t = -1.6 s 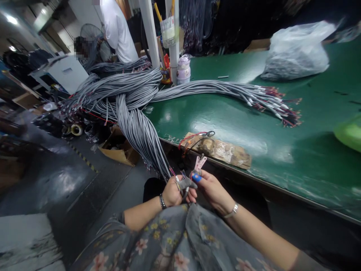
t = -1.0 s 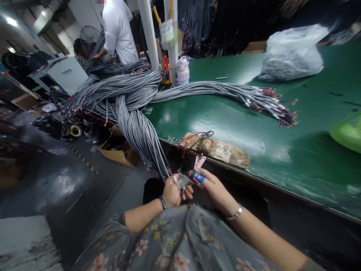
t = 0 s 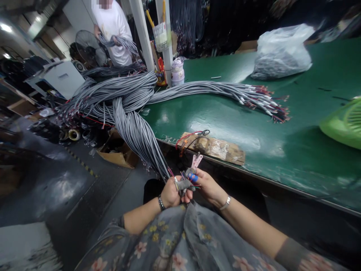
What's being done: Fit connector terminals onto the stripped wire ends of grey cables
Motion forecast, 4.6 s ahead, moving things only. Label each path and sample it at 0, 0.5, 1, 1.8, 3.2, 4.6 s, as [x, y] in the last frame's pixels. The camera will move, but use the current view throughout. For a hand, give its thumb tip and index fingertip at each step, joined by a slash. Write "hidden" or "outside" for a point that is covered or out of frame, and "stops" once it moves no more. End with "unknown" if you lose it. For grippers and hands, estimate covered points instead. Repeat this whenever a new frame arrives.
grey cable with coloured wire ends: [185, 179] [185, 177] [188, 172] [187, 175] [185, 173] [187, 181]
left hand: [190, 179]/[190, 188] [186, 176]/[186, 185] [195, 170]/[194, 177] [195, 174]/[194, 181] [192, 171]/[191, 177] [202, 184]/[198, 190]
right hand: [188, 176]/[188, 178] [197, 166]/[196, 171] [199, 153]/[191, 161] [200, 156]/[191, 162] [200, 154]/[190, 161] [194, 178]/[195, 181]

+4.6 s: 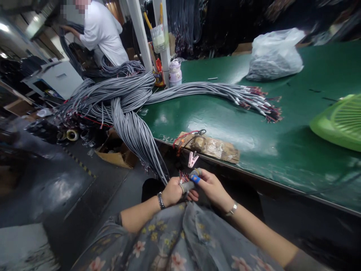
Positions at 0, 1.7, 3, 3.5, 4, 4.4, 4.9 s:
grey cable with coloured wire ends: [184, 179] [178, 176] [177, 174] [180, 173] [183, 171] [182, 174] [181, 170]
left hand: [198, 182]/[195, 188] [188, 176]/[189, 182] [185, 173]/[185, 180] [188, 173]/[189, 181] [193, 170]/[193, 179] [193, 173]/[192, 181] [190, 169]/[191, 176]
right hand: [190, 176]/[191, 179] [187, 174]/[189, 178] [184, 172]/[188, 177] [197, 157]/[191, 166] unknown

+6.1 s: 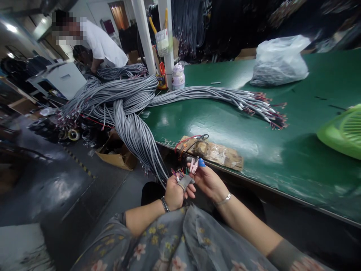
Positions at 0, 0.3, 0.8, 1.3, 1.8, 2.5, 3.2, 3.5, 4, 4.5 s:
grey cable with coloured wire ends: [180, 175] [178, 176] [183, 178] [182, 180] [175, 199] hidden hidden hidden hidden hidden
grey cable with coloured wire ends: hidden hidden hidden hidden hidden [198, 202] [202, 199] [193, 186] [190, 192] [189, 185]
left hand: [191, 174]/[191, 181] [186, 175]/[188, 182] [186, 177]/[188, 181] [189, 179]/[188, 185] [176, 174]/[183, 175] [202, 206]/[205, 196] [217, 209]/[206, 206] [200, 189]/[193, 195] [205, 199]/[195, 199] [196, 185]/[193, 192]
right hand: [197, 159]/[190, 163] [199, 156]/[190, 164] [198, 159]/[191, 162] [201, 157]/[191, 162] [209, 176]/[206, 177] [202, 213]/[201, 199] [204, 199]/[202, 199] [206, 186]/[201, 188] [195, 190]/[197, 193] [198, 187]/[200, 191]

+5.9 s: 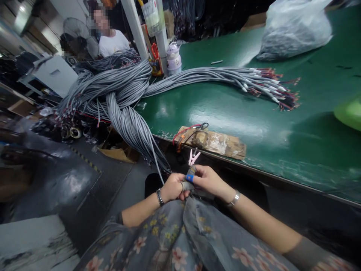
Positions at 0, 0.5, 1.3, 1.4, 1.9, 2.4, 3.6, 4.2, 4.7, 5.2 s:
grey cable with coloured wire ends: [186, 182] [189, 179] [189, 178] [188, 178] [188, 175] [189, 170] [191, 174] [192, 172] [191, 172] [192, 176]
left hand: [196, 184]/[190, 190] [194, 180]/[190, 186] [194, 177]/[188, 187] [195, 178]/[188, 187] [188, 174]/[185, 179] [192, 170]/[189, 174] [193, 173]/[190, 178] [193, 171]/[191, 176] [192, 170]/[190, 175] [196, 176]/[191, 184]
right hand: [183, 178]/[191, 179] [193, 174]/[193, 176] [192, 172]/[195, 175] [191, 174]/[194, 176] [202, 158]/[199, 164] [197, 149]/[188, 156] [195, 152]/[190, 158] [197, 148]/[187, 155] [194, 148]/[189, 154] [196, 151]/[189, 154]

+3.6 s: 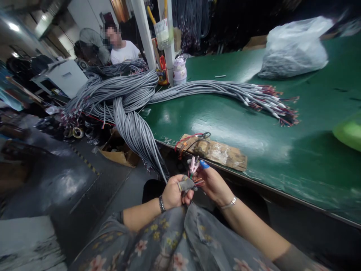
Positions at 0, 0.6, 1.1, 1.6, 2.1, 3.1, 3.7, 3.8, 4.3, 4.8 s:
grey cable with coloured wire ends: [192, 181] [193, 180] [192, 179] [193, 184] [192, 179] [190, 179] [186, 179] [185, 178] [187, 178] [186, 181]

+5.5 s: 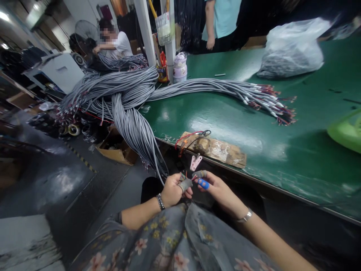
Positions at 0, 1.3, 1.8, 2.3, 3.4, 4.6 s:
left hand: [195, 180]/[189, 185] [191, 182]/[187, 186] [192, 183]/[188, 189] [187, 177]/[186, 185] [188, 176]/[186, 182] [192, 175]/[189, 181]
right hand: [194, 181]/[193, 178] [185, 178]/[187, 181] [184, 178]/[186, 180] [185, 175]/[187, 178] [204, 158]/[191, 164] [200, 157]/[191, 161]

